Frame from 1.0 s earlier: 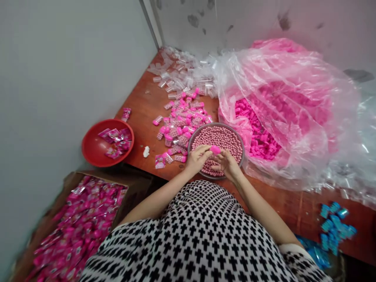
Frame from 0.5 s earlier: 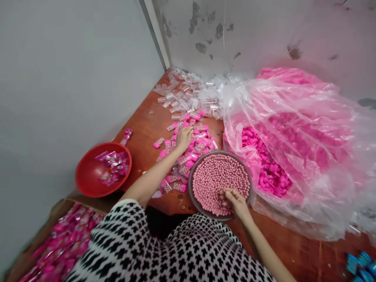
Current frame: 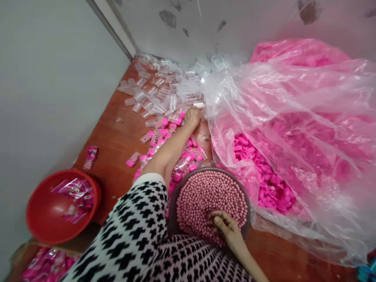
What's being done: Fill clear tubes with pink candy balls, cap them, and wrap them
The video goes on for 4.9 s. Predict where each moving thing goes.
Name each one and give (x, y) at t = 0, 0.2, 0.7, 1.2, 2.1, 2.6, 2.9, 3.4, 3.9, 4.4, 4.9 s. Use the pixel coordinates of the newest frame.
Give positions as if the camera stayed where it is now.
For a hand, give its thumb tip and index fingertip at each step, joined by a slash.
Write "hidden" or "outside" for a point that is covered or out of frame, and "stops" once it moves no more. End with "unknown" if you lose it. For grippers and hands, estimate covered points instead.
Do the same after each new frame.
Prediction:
clear plastic tube: (199, 114) (196, 119) (224, 219) (219, 202) (234, 247) (216, 249) (223, 267) (226, 281) (227, 265) outside (201, 241)
pink plastic cap: hidden hidden hidden hidden (274, 271) (255, 279) outside outside (238, 281) outside (213, 241)
left hand: (200, 114)/(200, 112) (196, 121)/(199, 119) (225, 226)/(225, 212) (218, 204)/(218, 203) (238, 257)/(240, 233) (219, 256)/(223, 240) outside/(230, 252) outside/(238, 275) outside/(237, 253) outside/(240, 272) (202, 244)/(209, 231)
right hand: (215, 219)/(210, 218) (218, 218)/(214, 214) (227, 230)/(220, 219) (270, 192)/(272, 185) (278, 261)/(276, 244) outside/(257, 256) outside/(251, 279) outside outside/(237, 273) outside/(237, 278) (225, 258)/(214, 238)

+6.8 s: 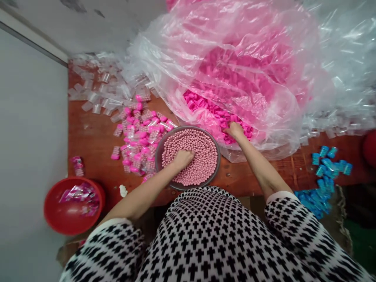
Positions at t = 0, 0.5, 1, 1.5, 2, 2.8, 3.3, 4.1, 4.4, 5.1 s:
clear plastic tube: (192, 155) (194, 154) (194, 164) (200, 157) (197, 163) (196, 175) (195, 172) (190, 178) (184, 166) (152, 150)
pink plastic cap: hidden (230, 137) (201, 162) (212, 162) (202, 163) (203, 176) (200, 171) (197, 175) (190, 162) (156, 144)
left hand: (191, 154)/(192, 155) (198, 157)/(195, 152) (194, 168)/(198, 160) (201, 159)/(203, 157) (196, 168)/(199, 161) (200, 180)/(204, 173) (198, 175)/(202, 167) (194, 179)/(199, 173) (186, 165)/(190, 161) (128, 98)/(133, 98)
right hand: (223, 131)/(228, 128) (229, 137)/(229, 132) (202, 167)/(197, 157) (212, 166)/(208, 157) (203, 168)/(198, 158) (204, 182)/(199, 175) (203, 179)/(199, 165) (197, 174)/(195, 174) (188, 157)/(185, 163) (183, 152)/(181, 152)

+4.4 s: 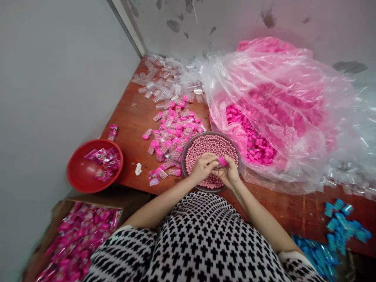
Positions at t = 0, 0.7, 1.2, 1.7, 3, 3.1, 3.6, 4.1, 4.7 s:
clear plastic tube: (216, 163) (188, 141) (175, 130) (191, 151) hidden hidden hidden hidden hidden
pink plastic cap: (223, 161) (193, 138) (179, 127) (198, 150) hidden hidden hidden hidden hidden
clear plastic tube: (199, 98) (199, 98) (199, 98) (199, 98) (199, 98) (198, 99) (195, 103) (210, 157) (221, 155)
left hand: (219, 162)/(222, 161) (185, 97)/(186, 98) (180, 137)/(179, 134) (198, 154)/(200, 149) (197, 100)/(196, 100) (200, 97)/(197, 98) (201, 104)/(199, 102) (210, 156)/(211, 159) (223, 159)/(223, 155)
right hand: (225, 155)/(217, 160) (214, 152)/(211, 152) (201, 140)/(199, 140) (200, 150)/(192, 150) (205, 155)/(200, 158) (207, 155)/(202, 158) (221, 153)/(216, 155) (256, 147)/(255, 143) (258, 148)/(259, 148)

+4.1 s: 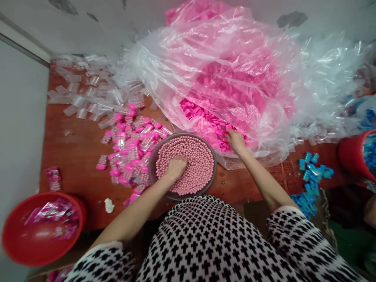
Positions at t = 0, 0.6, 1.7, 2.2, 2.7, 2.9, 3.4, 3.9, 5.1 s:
clear plastic tube: (185, 161) (191, 161) (191, 192) (193, 189) (190, 194) (190, 193) (195, 200) (170, 191) hidden
pink plastic cap: hidden (231, 137) (198, 190) (199, 187) (197, 192) (197, 189) (203, 196) (177, 186) hidden
clear plastic tube: hidden (154, 108) (154, 108) (154, 108) (154, 108) (154, 108) (154, 108) (154, 108) (147, 118)
left hand: (183, 162)/(186, 164) (194, 164)/(193, 159) (198, 197)/(200, 187) (197, 193)/(199, 185) (196, 197)/(199, 189) (195, 193)/(198, 183) (199, 199)/(204, 191) (173, 189)/(179, 181) (147, 121)/(142, 118)
right hand: (227, 135)/(225, 131) (229, 136)/(230, 135) (201, 196)/(198, 184) (203, 192)/(198, 181) (202, 197)/(193, 188) (203, 199)/(196, 184) (204, 200)/(196, 195) (179, 184)/(174, 186) (210, 155)/(208, 155)

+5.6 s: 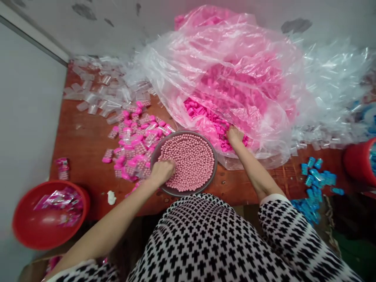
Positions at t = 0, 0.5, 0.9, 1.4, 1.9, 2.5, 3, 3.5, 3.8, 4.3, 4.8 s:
clear plastic tube: (173, 166) (195, 154) (191, 163) (186, 179) (187, 180) (186, 181) (188, 183) (187, 179) (184, 176) (184, 177) (178, 178)
pink plastic cap: hidden (231, 147) (210, 154) (193, 183) (193, 165) (189, 175) (195, 174) (186, 168) (184, 165) (185, 166) (177, 165)
left hand: (172, 167)/(171, 167) (197, 155)/(197, 154) (194, 166)/(195, 162) (191, 181)/(195, 173) (189, 181)/(193, 173) (192, 181)/(192, 184) (190, 181)/(193, 177) (188, 176)/(189, 174) (184, 174)/(186, 171) (185, 174)/(187, 171) (179, 173)/(179, 174)
right hand: (228, 131)/(229, 129) (227, 144)/(233, 144) (209, 160)/(209, 159) (193, 188)/(192, 183) (192, 177)/(193, 168) (189, 186)/(197, 182) (193, 183)/(188, 168) (184, 180)/(187, 163) (181, 178)/(187, 161) (183, 176)/(184, 161) (178, 180)/(178, 160)

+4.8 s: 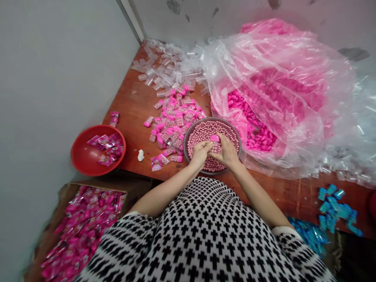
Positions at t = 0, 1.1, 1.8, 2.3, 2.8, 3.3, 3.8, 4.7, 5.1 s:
clear plastic tube: (214, 146) (209, 153) (212, 154) (215, 158) (209, 154) (220, 174) (221, 180) (216, 173) (214, 178)
pink plastic cap: (214, 138) (210, 142) (210, 144) (216, 151) (210, 145) (221, 164) (222, 169) (224, 171) (221, 176)
left hand: (216, 143)/(215, 145) (211, 142)/(213, 146) (209, 142)/(221, 151) (230, 167)/(226, 162) (216, 153)/(215, 147) (223, 173)/(223, 172) (227, 185)/(227, 181) (218, 176)/(221, 168) (216, 178)/(221, 173)
right hand: (209, 151)/(215, 134) (214, 141)/(209, 139) (206, 162)/(205, 139) (211, 164)/(209, 149) (207, 167)/(207, 140) (226, 164)/(217, 156) (228, 167)/(220, 162) (223, 177)/(223, 168) (221, 182)/(220, 176)

